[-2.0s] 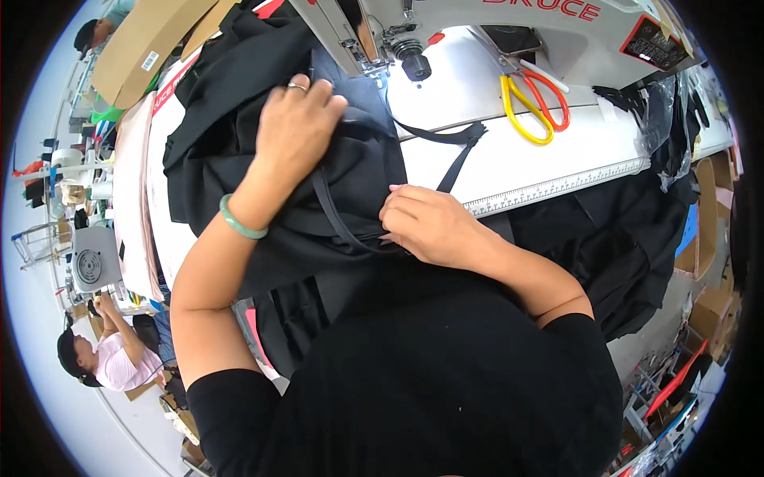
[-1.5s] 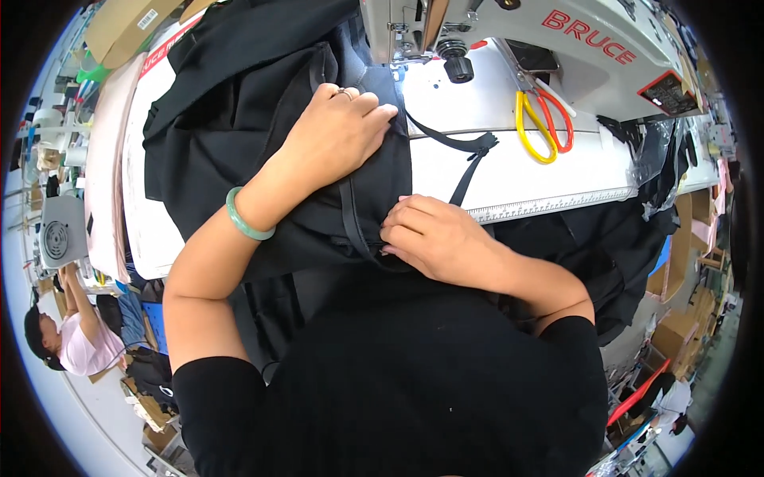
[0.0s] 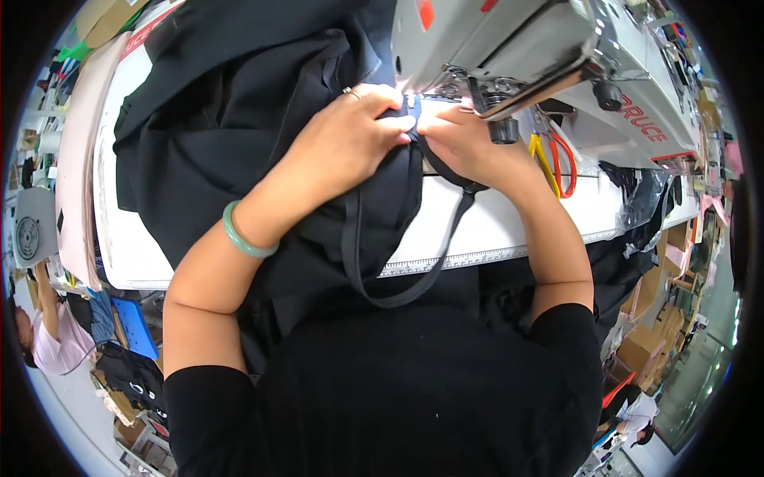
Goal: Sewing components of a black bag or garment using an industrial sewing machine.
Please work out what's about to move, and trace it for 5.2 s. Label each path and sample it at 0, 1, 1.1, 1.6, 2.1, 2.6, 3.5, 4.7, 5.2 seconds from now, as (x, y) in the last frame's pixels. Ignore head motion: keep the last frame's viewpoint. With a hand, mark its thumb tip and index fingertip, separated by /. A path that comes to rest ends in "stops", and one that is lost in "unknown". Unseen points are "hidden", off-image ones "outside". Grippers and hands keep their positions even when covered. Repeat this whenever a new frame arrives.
black fabric garment: (245, 131) (260, 125) (259, 125) (249, 126) (246, 128) (245, 126) (237, 118) (169, 163) (157, 221)
long black zipper: (466, 188) (452, 178) (460, 185) (444, 195) (447, 201) (445, 204) (435, 169) (272, 259) (272, 268)
left hand: (400, 140)/(398, 125) (401, 181)/(401, 146) (400, 180)/(401, 147) (398, 180)/(399, 152) (403, 177)/(405, 139) (398, 166)/(404, 145) (393, 110)/(387, 105) (198, 220)/(167, 202) (226, 261)/(225, 257)
right hand: (431, 141)/(424, 132) (442, 128)/(429, 118) (440, 131)/(426, 121) (437, 152)/(430, 147) (439, 165)/(429, 161) (434, 172)/(429, 165) (432, 127)/(428, 123) (377, 194)/(365, 188) (295, 249)/(288, 237)

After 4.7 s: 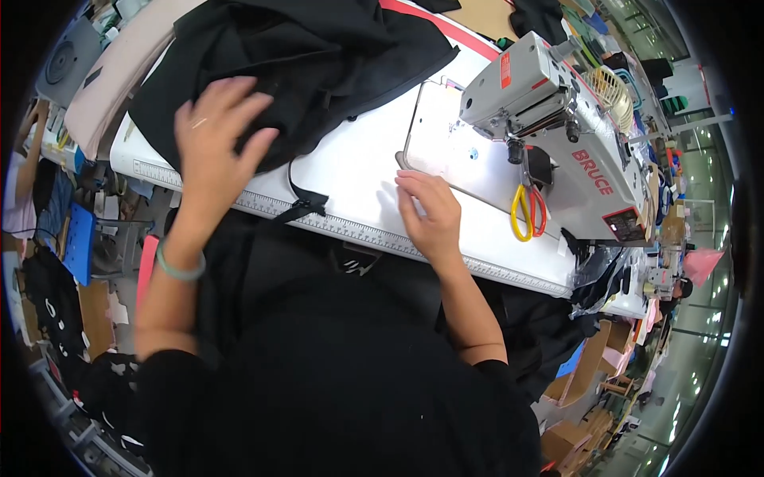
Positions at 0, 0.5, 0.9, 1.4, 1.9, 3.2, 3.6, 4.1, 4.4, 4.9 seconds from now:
black fabric garment: (292, 72) (243, 106) (243, 106) (243, 106) (243, 106) (243, 106) (242, 102) (241, 104) (244, 97) (265, 102)
long black zipper: (304, 200) (300, 209) (296, 203) (277, 211) (278, 208) (283, 182) (278, 153) (276, 148) (330, 131) (313, 151)
left hand: (260, 136)/(248, 104) (244, 195)/(241, 194) (274, 219)/(265, 206) (369, 314)/(391, 282) (247, 192)/(273, 213) (276, 190)/(272, 211) (238, 164)/(231, 191) (168, 184)/(173, 205) (296, 169)/(307, 147) (268, 164)/(290, 145)
right hand: (405, 188)/(401, 177) (326, 202)/(326, 190) (298, 192)/(302, 195) (317, 168)/(295, 194) (296, 204)/(294, 194) (287, 190)/(290, 185) (315, 127)/(324, 129) (387, 105)/(395, 107) (338, 135)/(340, 120) (336, 149)/(339, 150)

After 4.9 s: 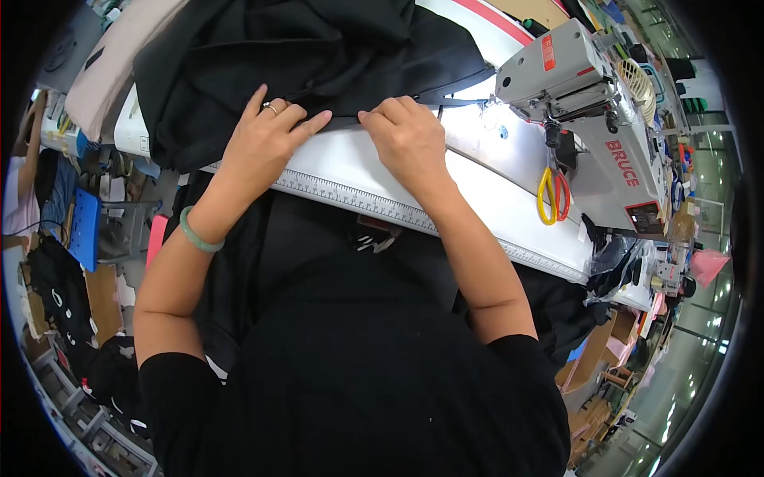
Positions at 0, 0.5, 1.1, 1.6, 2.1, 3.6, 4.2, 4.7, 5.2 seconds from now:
black fabric garment: (298, 66) (322, 55) (341, 49) (301, 72) (278, 81) (310, 62) (291, 50) (296, 48) (338, 20)
long black zipper: (343, 120) (375, 108) (375, 108) (359, 120) (342, 123) (341, 112) (293, 134) (295, 138) (345, 123)
white tailor's chalk: hidden (583, 209) (579, 231) (554, 204) (354, 115) (584, 239) (586, 231) stops
left hand: (295, 133)/(320, 113) (301, 141)/(328, 122) (307, 126)/(324, 109) (323, 132)/(327, 122) (330, 136)/(333, 126) (278, 134)/(275, 101) (213, 146)/(217, 133) (149, 114)/(149, 94) (94, 77)/(103, 54)
right hand: (368, 119)/(372, 120) (376, 151)/(379, 137) (577, 226)/(584, 242) (558, 204)/(554, 209) (352, 118)/(365, 118) (584, 231)/(593, 236) (310, 38)/(310, 34) (418, 48)/(404, 35) (328, 92)/(331, 79)

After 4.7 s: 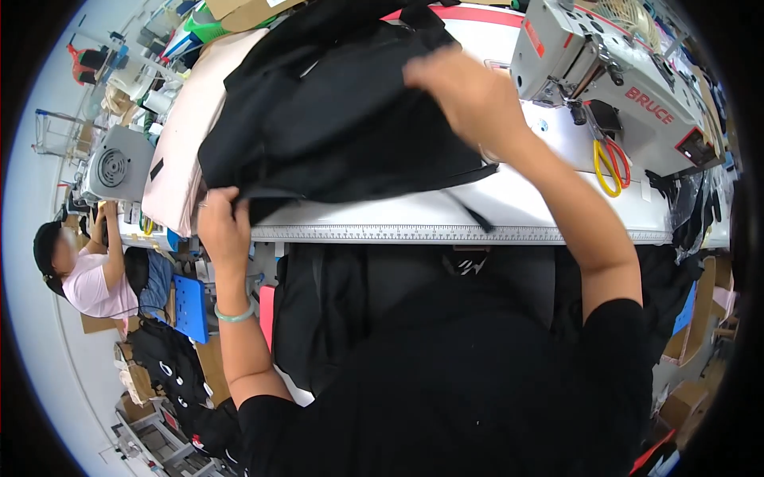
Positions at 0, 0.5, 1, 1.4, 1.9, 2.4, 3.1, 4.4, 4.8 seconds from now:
black fabric garment: (340, 125) (364, 80) (380, 123) (393, 107) (374, 129) (406, 134) (358, 160) (400, 130) (399, 141)
long black zipper: (370, 194) (407, 170) (445, 146) (455, 137) (493, 153) (474, 165) (477, 171) (470, 171) (470, 156)
left hand: (236, 204)/(231, 189) (168, 182)/(167, 162) outside (431, 236)/(454, 269) (179, 149)/(201, 133) (459, 52)/(443, 31) (265, 94)/(249, 107) (476, 158)/(478, 145) (459, 223)/(458, 206)
right hand: (437, 87)/(420, 81) (384, 148)/(381, 135) (414, 182)/(401, 192) (436, 133)/(420, 140) (478, 167)/(454, 172) (446, 217)/(439, 223) (465, 226)/(459, 232) (475, 244)/(496, 253) (437, 272)/(439, 248)

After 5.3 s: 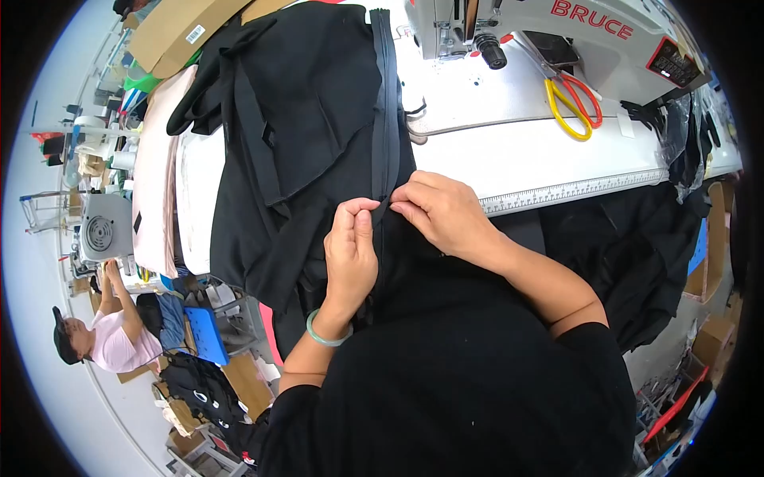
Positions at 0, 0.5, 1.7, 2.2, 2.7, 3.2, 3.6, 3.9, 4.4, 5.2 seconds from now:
black fabric garment: (310, 155) (295, 153) (310, 171) (294, 158) (319, 158) (323, 143) (324, 137) (329, 135) (330, 143) (338, 134)
long black zipper: (387, 143) (381, 133) (382, 155) (424, 143) (466, 133) (457, 130) (457, 130) (454, 122) (471, 116) (466, 124)
left hand: (378, 213)/(372, 202) (386, 220)/(373, 213) (357, 84)/(383, 70) (299, 37)/(307, 30) (391, 87)/(388, 78) (399, 128)/(410, 121) (408, 122)/(408, 118) (417, 127)/(419, 121) (434, 125)/(415, 97) (424, 127)/(428, 107)
right hand: (399, 212)/(403, 199) (392, 201)/(393, 195) (375, 105)/(386, 88) (330, 217)/(346, 215) (468, 213)/(488, 214) (452, 100)/(466, 99) (473, 104)/(457, 90) (461, 105)/(434, 87) (443, 104)/(441, 93) (457, 111)/(434, 100)

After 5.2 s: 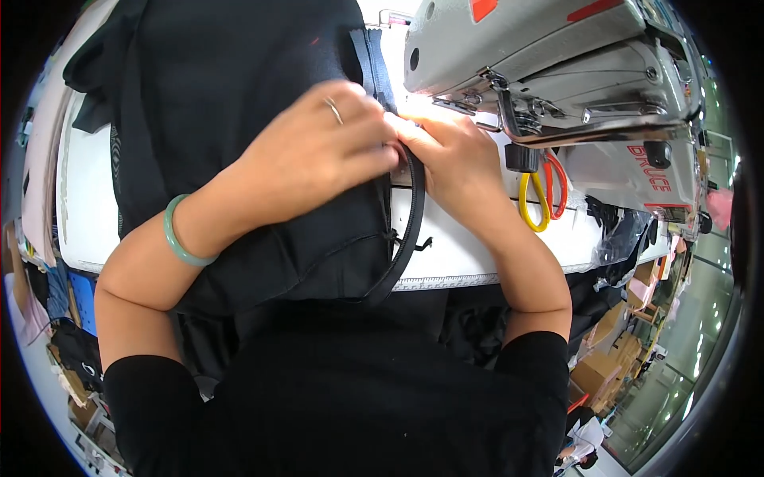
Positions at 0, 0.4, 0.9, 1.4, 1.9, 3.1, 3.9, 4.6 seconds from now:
long black zipper: (414, 167) (414, 159) (394, 169) (398, 171) (390, 178) (388, 185) stops
left hand: (363, 162)/(381, 142) (347, 168)/(355, 160) (349, 166)/(351, 157) (356, 158)/(344, 157) (347, 164)/(341, 159) (347, 173)/(379, 155) (361, 181)/(376, 146) (342, 156)/(363, 149)
right hand: (410, 147)/(389, 124) (413, 149)/(405, 132) (409, 156)/(389, 142) (413, 162)/(395, 150) (410, 179)/(392, 165) (410, 174)/(401, 167) (413, 179)/(402, 170) (404, 172)/(393, 163)

